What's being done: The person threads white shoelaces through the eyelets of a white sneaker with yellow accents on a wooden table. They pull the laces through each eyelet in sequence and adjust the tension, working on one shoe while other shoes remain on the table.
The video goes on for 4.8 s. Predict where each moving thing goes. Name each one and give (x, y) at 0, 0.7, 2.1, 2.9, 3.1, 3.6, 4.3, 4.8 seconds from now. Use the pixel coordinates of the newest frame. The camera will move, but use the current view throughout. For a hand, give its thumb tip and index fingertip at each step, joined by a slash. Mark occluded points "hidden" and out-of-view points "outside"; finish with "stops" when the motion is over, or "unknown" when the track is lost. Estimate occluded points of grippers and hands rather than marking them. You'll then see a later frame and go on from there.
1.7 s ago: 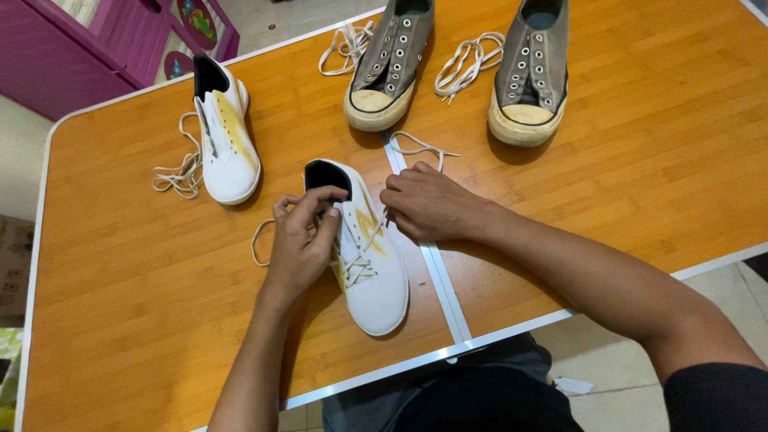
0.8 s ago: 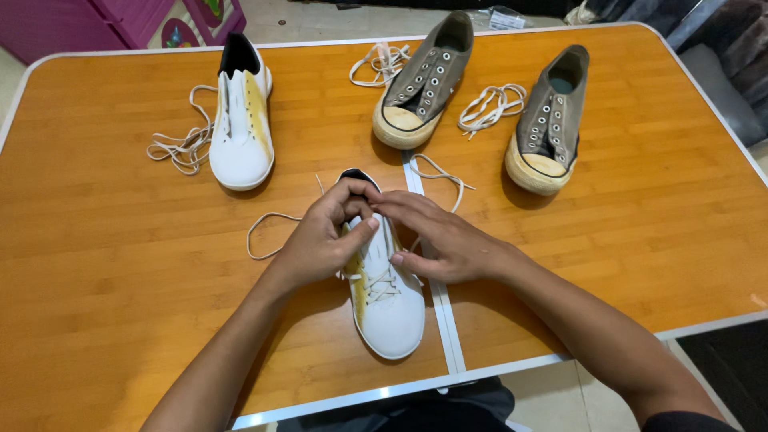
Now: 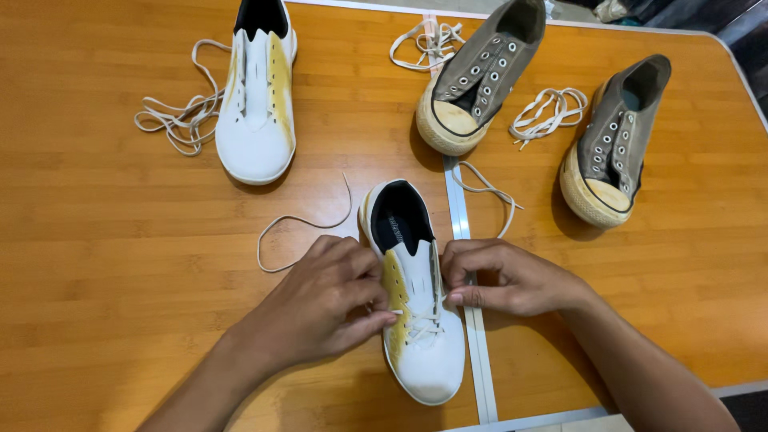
white sneaker with yellow accents: (415, 294) (382, 288) (408, 333) stops
white shoelace: (422, 319) (403, 310) (439, 320) (435, 329) (440, 331) (414, 312) (409, 294) (392, 284)
left hand: (394, 325)/(377, 310) (371, 300)/(352, 296) (435, 322)/(428, 311) (417, 324)/(434, 317) (418, 335)/(435, 323) (375, 294)/(389, 261) (379, 278)/(374, 276) (308, 224)/(299, 228)
right hand: (451, 304)/(459, 301) (443, 295)/(456, 296) (453, 336)/(458, 334) (455, 334)/(457, 332) (458, 333)/(458, 331) (464, 342)/(468, 340) (468, 331)/(469, 332) (506, 321)/(505, 325)

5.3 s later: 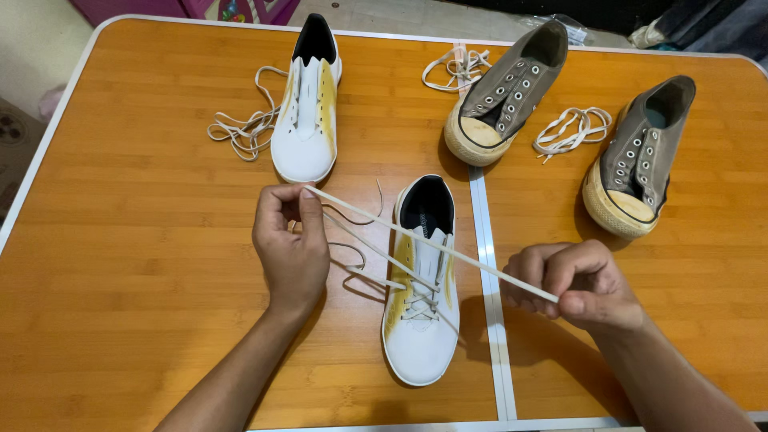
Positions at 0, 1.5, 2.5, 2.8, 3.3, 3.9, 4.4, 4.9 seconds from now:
white shoelace: (414, 266) (431, 294) (429, 295) (428, 296) (431, 298) (429, 300) (423, 291) (419, 289)
left hand: (312, 191)/(312, 198) (426, 271)/(399, 255) (414, 260)/(407, 262) (414, 262)/(407, 262) (417, 263)/(410, 263) (419, 266)/(412, 264) (393, 247)/(391, 240) (368, 206)/(370, 202)
right hand: (570, 304)/(563, 316) (467, 289)/(453, 278) (443, 278)/(446, 269) (441, 277)/(443, 267) (436, 285)/(435, 277) (426, 283)/(427, 278) (436, 284)/(438, 283) (432, 292)/(431, 286)

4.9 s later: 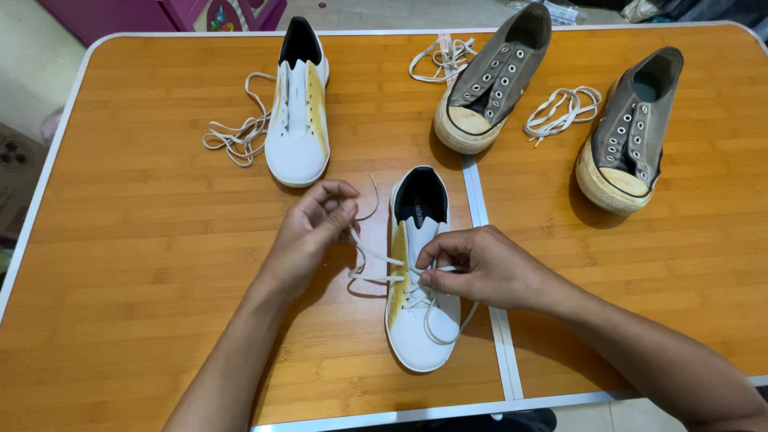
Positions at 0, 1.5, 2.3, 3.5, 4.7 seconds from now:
white sneaker with yellow accents: (421, 270) (416, 273) (416, 274) (415, 271) (406, 274)
white shoelace: (410, 278) (393, 271) (407, 281) (375, 260) (383, 278)
left hand: (354, 203)/(357, 199) (282, 193)/(289, 210) (390, 264)/(380, 266) (253, 169)/(273, 190) (375, 256)/(368, 244)
right hand: (423, 281)/(423, 275) (451, 237)/(451, 251) (450, 234)/(450, 248) stops

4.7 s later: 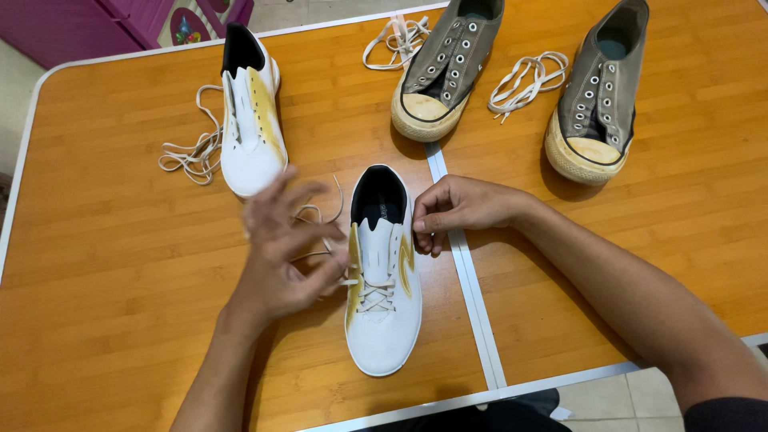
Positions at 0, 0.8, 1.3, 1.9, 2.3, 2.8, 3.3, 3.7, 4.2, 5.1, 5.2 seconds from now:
white shoelace: (353, 281) (355, 273) (351, 269) (353, 274) (361, 282) (374, 244) (385, 241) (389, 240) (389, 240) (388, 249) (387, 258)
left hand: (342, 260)/(333, 248) (329, 263)/(323, 267) (325, 239)/(318, 243) (345, 279)/(343, 289) (348, 294)/(366, 292) (274, 241)/(292, 253) (250, 233)/(270, 247) (268, 239)/(283, 250) (218, 231)/(237, 259) (187, 222)/(210, 258) (190, 223)/(223, 248)

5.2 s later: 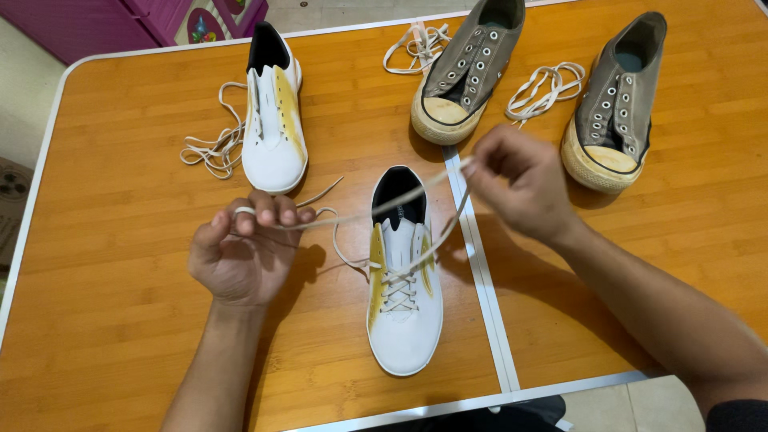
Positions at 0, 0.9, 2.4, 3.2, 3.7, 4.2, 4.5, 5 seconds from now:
white shoelace: (406, 257) (404, 260) (418, 295) stops
left hand: (214, 216)/(245, 241) (220, 201)/(208, 181) (406, 272)/(401, 267) (414, 279)/(413, 269) (413, 280)/(407, 273) (407, 278)/(407, 271) (405, 276)/(400, 270) (411, 275)/(413, 266)
right hand: (465, 171)/(475, 171) (471, 163)/(484, 171) (433, 271)/(437, 263) (432, 278)/(435, 268) (432, 276)/(434, 269) (435, 270)/(419, 264) (433, 271)/(419, 265) (423, 268)/(414, 251)

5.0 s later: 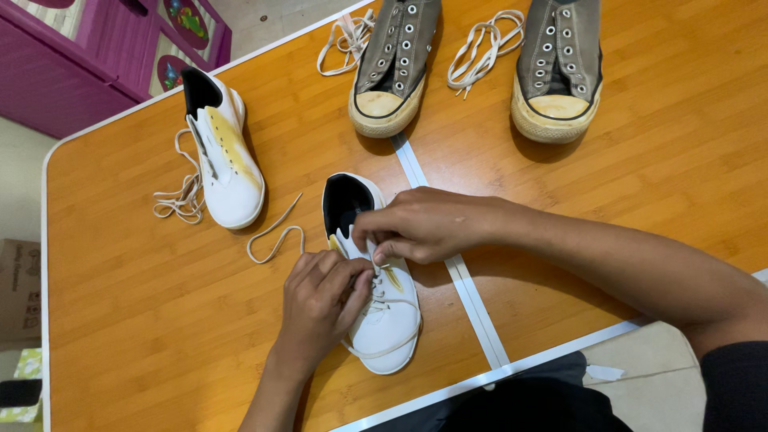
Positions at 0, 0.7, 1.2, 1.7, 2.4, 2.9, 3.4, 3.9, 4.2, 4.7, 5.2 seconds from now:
white shoelace: (378, 292) (379, 292) (384, 273) (383, 270) (374, 287) (384, 275) (374, 280) (378, 275) (381, 273) (383, 272) (377, 274)
left hand: (369, 274)/(366, 265) (370, 280)/(368, 269) (372, 283)/(371, 269) (370, 282)/(368, 268) (367, 281)/(362, 267) (358, 280)/(364, 271) (350, 278)/(364, 268) (352, 277)/(364, 270) (353, 277)/(366, 272) (353, 278)/(366, 271) (361, 287)/(363, 271)
right hand: (378, 265)/(368, 249) (398, 271)/(395, 263) (416, 200)/(428, 190) (401, 178)/(406, 169) (389, 266)/(393, 255) (431, 189)/(443, 187) (394, 274)/(387, 251) (405, 230)/(410, 223) (415, 211)/(420, 206) (434, 175)/(444, 176) (404, 255)/(394, 235)

